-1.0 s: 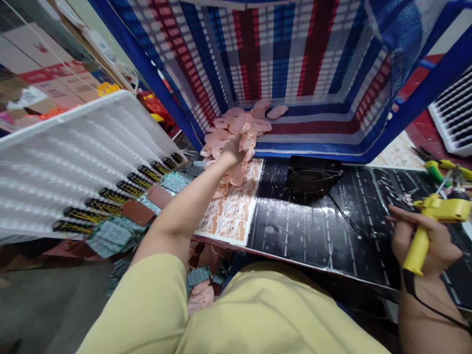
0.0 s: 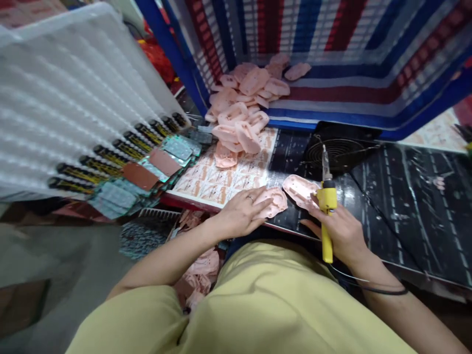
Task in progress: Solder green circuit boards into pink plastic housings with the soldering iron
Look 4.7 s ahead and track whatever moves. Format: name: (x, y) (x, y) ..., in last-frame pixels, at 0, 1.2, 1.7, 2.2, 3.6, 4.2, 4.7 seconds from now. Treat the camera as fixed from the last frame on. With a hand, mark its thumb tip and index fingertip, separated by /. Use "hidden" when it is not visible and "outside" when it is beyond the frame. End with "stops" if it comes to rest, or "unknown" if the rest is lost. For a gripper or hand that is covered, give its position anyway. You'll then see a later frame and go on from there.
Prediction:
yellow soldering iron: (327, 203) hidden (343, 201) (306, 214) (341, 214) (307, 179) (297, 177)
pink plastic housing: (268, 203) (275, 182) (275, 182) (275, 182) (275, 182) (275, 182) (276, 186)
pink plastic housing: (302, 192) (288, 216) stops
green circuit board with brown back: hidden hidden (166, 133) (277, 199) (288, 209) (241, 196) hidden
left hand: (264, 220)/(272, 202) (162, 136)/(171, 144) (159, 126)/(157, 130) (268, 185)/(265, 188) (287, 179)/(278, 179) (270, 177)/(265, 177) (270, 184)/(272, 186)

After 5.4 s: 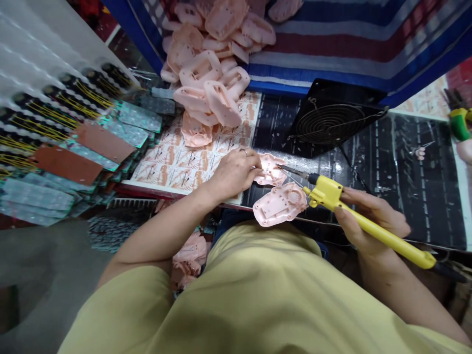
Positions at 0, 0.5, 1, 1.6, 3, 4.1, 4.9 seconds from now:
yellow soldering iron: (336, 198) (337, 195) (316, 202) (330, 197) (330, 186) (320, 186) (307, 186)
right hand: (333, 207)/(346, 193) (336, 201)/(348, 190) (312, 216)/(321, 214) (325, 211)/(337, 208) (329, 200)/(339, 195) (321, 201)/(327, 199) unknown

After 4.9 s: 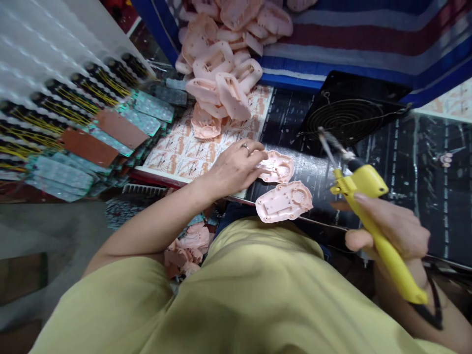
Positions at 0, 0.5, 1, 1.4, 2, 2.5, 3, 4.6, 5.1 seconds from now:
yellow soldering iron: (314, 185) (306, 184) (315, 181) (324, 177) (339, 184) (323, 187) (316, 188) (357, 225) (356, 225)
pink plastic housing: (271, 166) (273, 151) stops
pink plastic housing: (284, 202) (284, 202) (284, 202) (284, 202) (284, 202) (278, 191) (279, 186) stops
green circuit board with brown back: hidden hidden (153, 109) (181, 95) (265, 187) (239, 203) hidden hidden hidden
left hand: (265, 169)/(265, 163) (259, 159)/(256, 151) (122, 88)/(130, 95) (143, 77)/(143, 85) (287, 195)/(292, 175) (271, 161)/(272, 163) (267, 179)/(269, 181) (273, 180)/(271, 183) (275, 184)/(275, 176)

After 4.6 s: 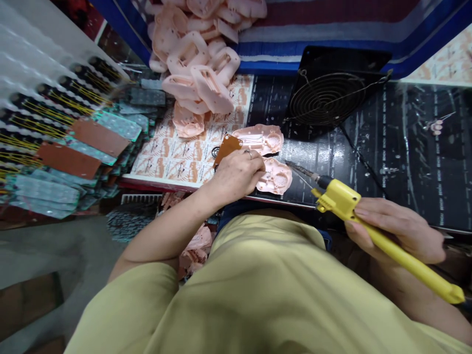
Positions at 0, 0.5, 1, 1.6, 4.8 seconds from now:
yellow soldering iron: (345, 204) (344, 203) (343, 203) (335, 210) hidden
left hand: (260, 171)/(259, 175) (262, 175)/(262, 167) (259, 166)/(255, 159) (261, 177)/(257, 180) (174, 240)/(171, 236)
right hand: (337, 218)/(343, 214) (339, 217)/(356, 213) (343, 216)/(356, 211) (334, 222)/(349, 221) unknown

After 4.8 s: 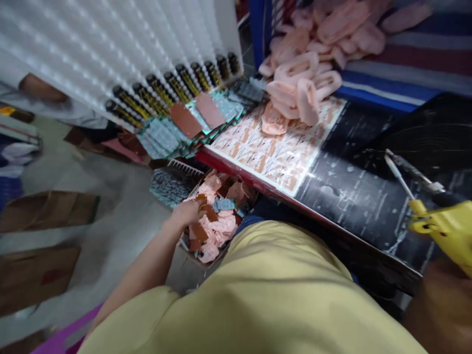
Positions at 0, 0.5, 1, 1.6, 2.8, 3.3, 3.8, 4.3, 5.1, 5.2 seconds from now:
yellow soldering iron: hidden (455, 226) (452, 221) outside (391, 204) (438, 207) (440, 203) (426, 205) (392, 203) (390, 203)
pink plastic housing: hidden hidden hidden (335, 172) (335, 197) (337, 198) (337, 198) (337, 198) (334, 197) (333, 199)
pink plastic housing: (308, 101) (308, 101) (308, 101) (308, 101) (308, 101) (326, 85) (322, 133) (326, 130) stops
pink plastic housing: (274, 120) (274, 120) (274, 120) (274, 120) (274, 120) (274, 120) (273, 118) (271, 116) (321, 105) (322, 104)
left hand: (210, 210)/(207, 206) (287, 125)/(305, 87) (299, 58)/(306, 58) (348, 147)/(355, 153) (332, 139)/(344, 134) (321, 83)/(330, 78) (336, 125)/(342, 129) (268, 119)/(275, 113) (319, 115)/(319, 113) (324, 130)/(324, 123)

